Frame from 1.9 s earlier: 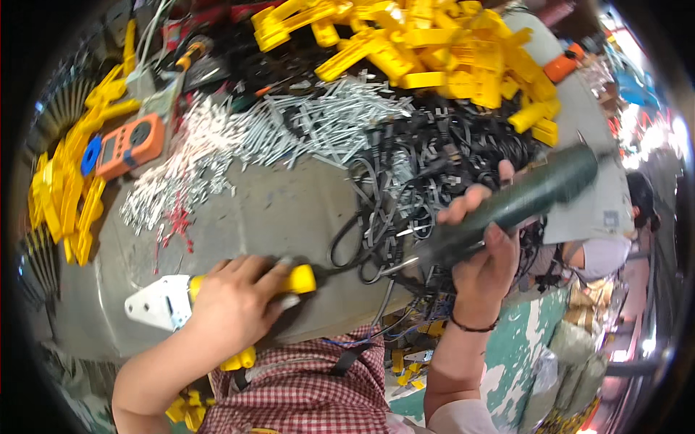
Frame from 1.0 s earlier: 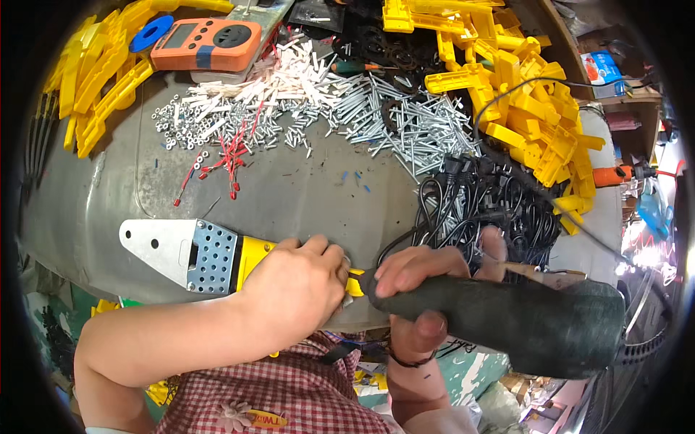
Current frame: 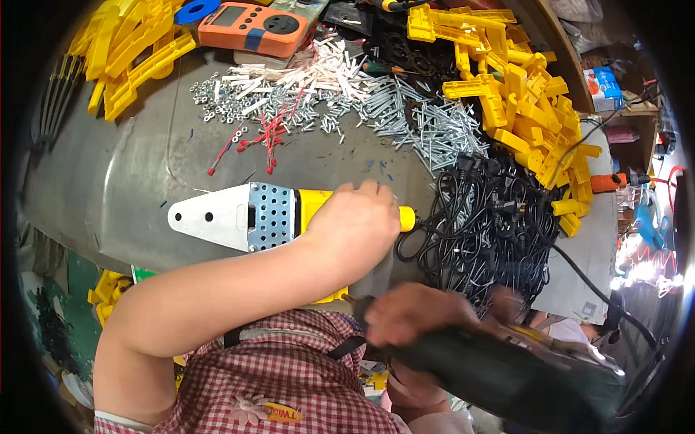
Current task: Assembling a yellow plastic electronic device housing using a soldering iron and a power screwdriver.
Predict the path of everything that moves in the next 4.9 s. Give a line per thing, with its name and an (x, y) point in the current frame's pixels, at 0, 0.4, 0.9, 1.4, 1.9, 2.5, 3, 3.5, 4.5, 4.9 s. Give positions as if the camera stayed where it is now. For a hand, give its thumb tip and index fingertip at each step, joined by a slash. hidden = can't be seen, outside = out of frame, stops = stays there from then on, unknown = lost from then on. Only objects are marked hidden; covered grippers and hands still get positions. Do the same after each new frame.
dark green power screwdriver: (505, 380) (487, 380) (457, 395) (453, 389) (495, 283) (482, 293) (496, 297) (460, 273) (443, 265) (442, 264)
assembled yellow pipe welder with metal plate and cord: (309, 215) (315, 227) (317, 229) (315, 231) (315, 280) (318, 295) (316, 285) (312, 273) (307, 272) (302, 274)
left hand: (377, 234)/(381, 208) (293, 255)/(343, 212) (292, 254)/(344, 210) (290, 254)/(340, 205) (295, 296)/(340, 277) (296, 306)/(332, 289) (294, 303)/(329, 278) (265, 294)/(297, 221) (198, 146)/(205, 133) (258, 261)/(250, 249)
right hand: (396, 374)/(451, 287) (392, 398)/(437, 297) (364, 400)/(415, 289) (357, 400)/(413, 309) (385, 299)/(438, 182) (394, 328)/(412, 240) (396, 334)/(457, 191) (509, 266)/(496, 245) (491, 257)/(479, 231) (491, 257)/(479, 236)

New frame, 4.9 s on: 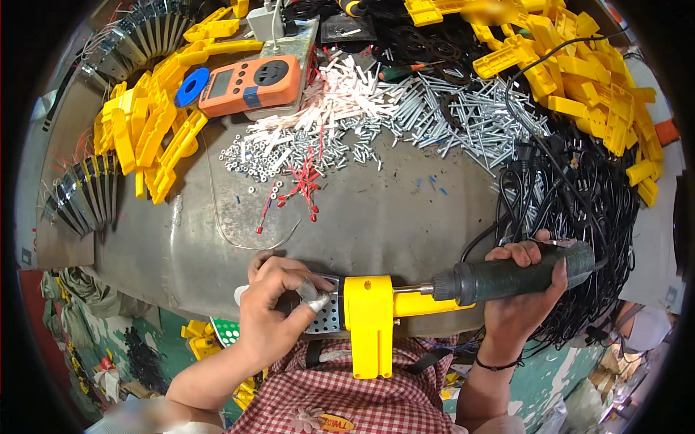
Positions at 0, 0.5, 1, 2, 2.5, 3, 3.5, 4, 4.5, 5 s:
dark green power screwdriver: (510, 276) (512, 278) (518, 280) (521, 297) (516, 301) (511, 300) (511, 299) (511, 300) (511, 301) (509, 295)
assembled yellow pipe welder with metal plate and cord: (365, 306) (364, 305) (371, 306) (364, 294) (357, 292) (367, 291) (357, 290) (358, 289) (371, 288) (365, 283)
left hand: (318, 302)/(306, 294) (322, 300)/(303, 297) (321, 305)/(324, 290) (330, 325)/(324, 300) (327, 324)/(321, 296) (250, 215)/(254, 199) (308, 313)/(295, 313) (318, 315)/(304, 313) (328, 317)/(321, 308) (332, 311)/(323, 304)
right hand: (563, 260)/(548, 235) (563, 270)/(551, 239) (565, 269)/(552, 239) (574, 285)/(561, 245) (566, 294)/(555, 256) (563, 294)/(553, 253) (563, 293)/(553, 252) (561, 295)/(552, 262) (559, 294)/(550, 267) (561, 287)/(549, 258)

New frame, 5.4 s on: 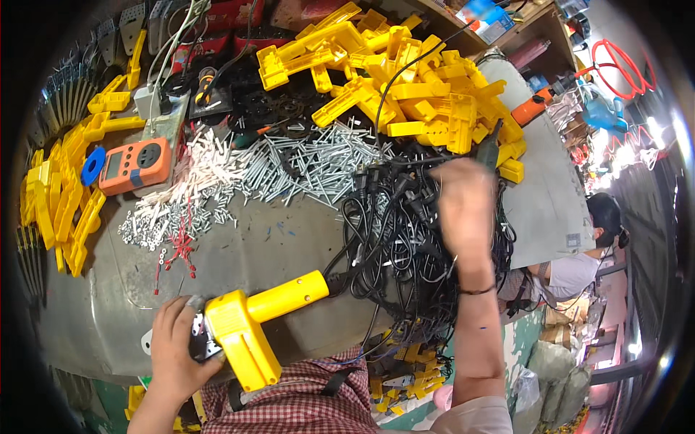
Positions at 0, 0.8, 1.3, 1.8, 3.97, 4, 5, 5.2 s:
dark green power screwdriver: (486, 157) (455, 210) stops
assembled yellow pipe welder with metal plate and cord: (233, 323) (315, 331) (154, 338) (104, 288) (73, 382) (80, 402) (181, 433) outside
left hand: (213, 357)/(192, 306) (288, 371)/(273, 310) (144, 324)/(145, 298) (94, 324)/(91, 314) unknown
right hand: (445, 189)/(441, 172) (541, 154)/(539, 133) (292, 297)/(294, 286) (155, 134)/(157, 125) (286, 135)/(287, 133) (308, 133)/(311, 133) (311, 197)/(305, 181) (263, 327)/(252, 315)

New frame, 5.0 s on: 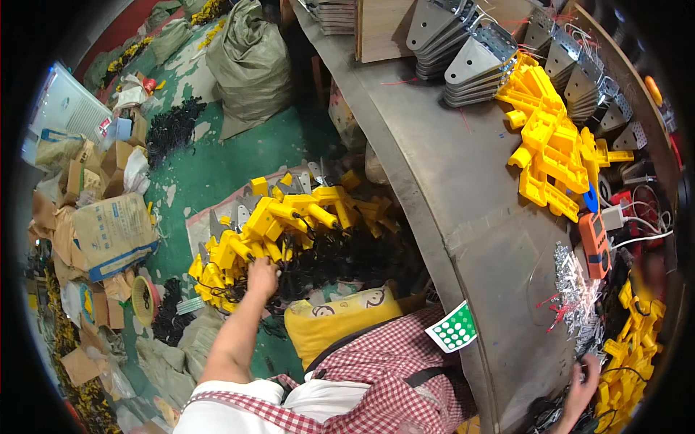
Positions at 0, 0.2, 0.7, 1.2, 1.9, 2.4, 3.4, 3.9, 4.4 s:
metal heating plate with perforated guard and red wires: (478, 60) (478, 60) (458, 58) (521, 326) (505, 345) (491, 350) (490, 345) (484, 348) (521, 370)
black ring spacer: hidden (512, 370) (507, 385) (515, 380) (512, 370) (495, 383) (503, 386) (499, 392) hidden
yellow L-shaped housing half: hidden hidden hidden hidden hidden hidden hidden (647, 319) (553, 318)
yellow L-shaped housing half: hidden hidden hidden hidden (646, 318) (639, 312) (618, 339) (610, 338) (610, 338)
left hand: (279, 273)/(273, 270) (272, 291)/(263, 286) (454, 79)/(443, 60) (494, 368)/(526, 357) (483, 370)/(523, 357) (475, 393)/(506, 377) (489, 390)/(517, 375) (481, 400)/(513, 383) (552, 330)/(541, 296)
right hand: (575, 370)/(584, 361) (503, 382)/(512, 372) (498, 398)/(509, 391) (498, 393)/(518, 383) (506, 371)/(543, 341) (609, 328)/(622, 320) (606, 349)/(610, 350) (640, 318)/(643, 314) (569, 366)/(570, 365)

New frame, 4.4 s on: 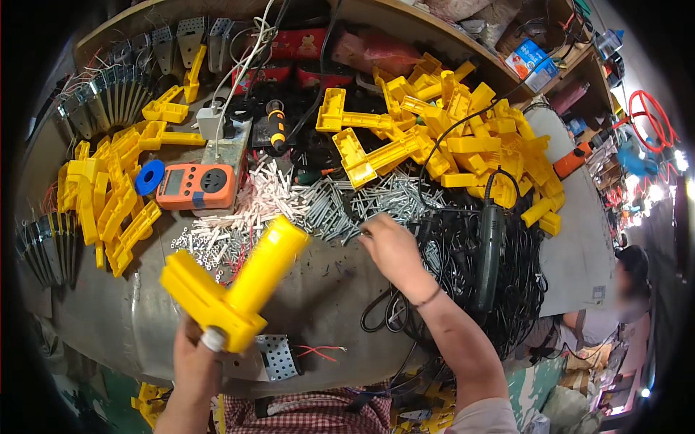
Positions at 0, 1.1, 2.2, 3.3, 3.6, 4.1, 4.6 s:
dark green power screwdriver: (490, 258) (490, 258) (490, 258) (490, 258) (490, 258) (503, 279) (449, 316)
metal heating plate with perforated guard and red wires: (261, 360) (261, 360) (261, 360) (253, 361) (253, 361) (244, 363) (238, 366)
black ring spacer: hidden hidden hidden (294, 355) (291, 359) (286, 366) (281, 369)
yellow L-shaped housing half: (230, 295) (258, 310) (253, 296) (316, 334) (318, 333) (316, 349) (309, 352)
left hand: (215, 328)/(207, 296) (251, 333)/(237, 297) (240, 332)/(230, 277) (299, 377)/(286, 329) (304, 376)/(290, 329) (291, 386)/(284, 340) (288, 387)/(279, 341)
right hand: (364, 238)/(367, 233) (280, 314)/(270, 296) (303, 342)/(282, 319) (360, 354)/(342, 321) (345, 356)/(334, 327) (494, 290)/(506, 257) (486, 298)/(465, 275)

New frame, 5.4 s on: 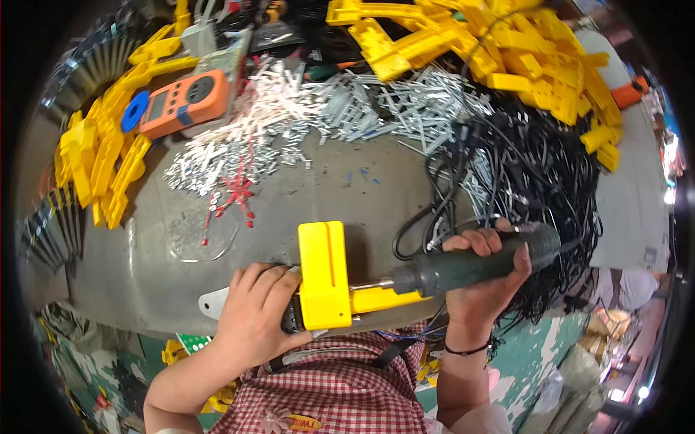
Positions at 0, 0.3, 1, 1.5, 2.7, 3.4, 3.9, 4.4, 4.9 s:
dark green power screwdriver: (478, 264) (476, 261) (474, 257) (470, 260) (478, 258) (496, 283) (477, 286) (478, 285) (471, 287)
metal heating plate with perforated guard and red wires: (252, 307) (259, 304) (256, 303) (259, 305) (254, 302) (251, 290) stops
black ring spacer: (298, 310) (309, 308) (309, 298) (302, 303) (307, 302) (296, 283) (301, 283) (302, 289) (293, 291)
yellow L-shaped housing half: (331, 289) (341, 287) (337, 282) (331, 285) (337, 284) (333, 269) (335, 269) (334, 272) (326, 273)
left hand: (305, 334)/(298, 275) (314, 333)/(302, 274) (208, 227)/(215, 205) (271, 298)/(263, 291) (286, 307)/(284, 291) (299, 308)/(283, 255) (302, 305)/(285, 258) (222, 217)/(231, 203) (276, 321)/(263, 321)
right hand: (528, 249)/(512, 225) (528, 244)/(509, 218) (523, 242)/(504, 207) (521, 243)/(502, 210) (532, 249)/(513, 216) (547, 269)/(535, 232) (532, 278)/(518, 240) (527, 275)/(512, 235) (526, 275)/(511, 240)

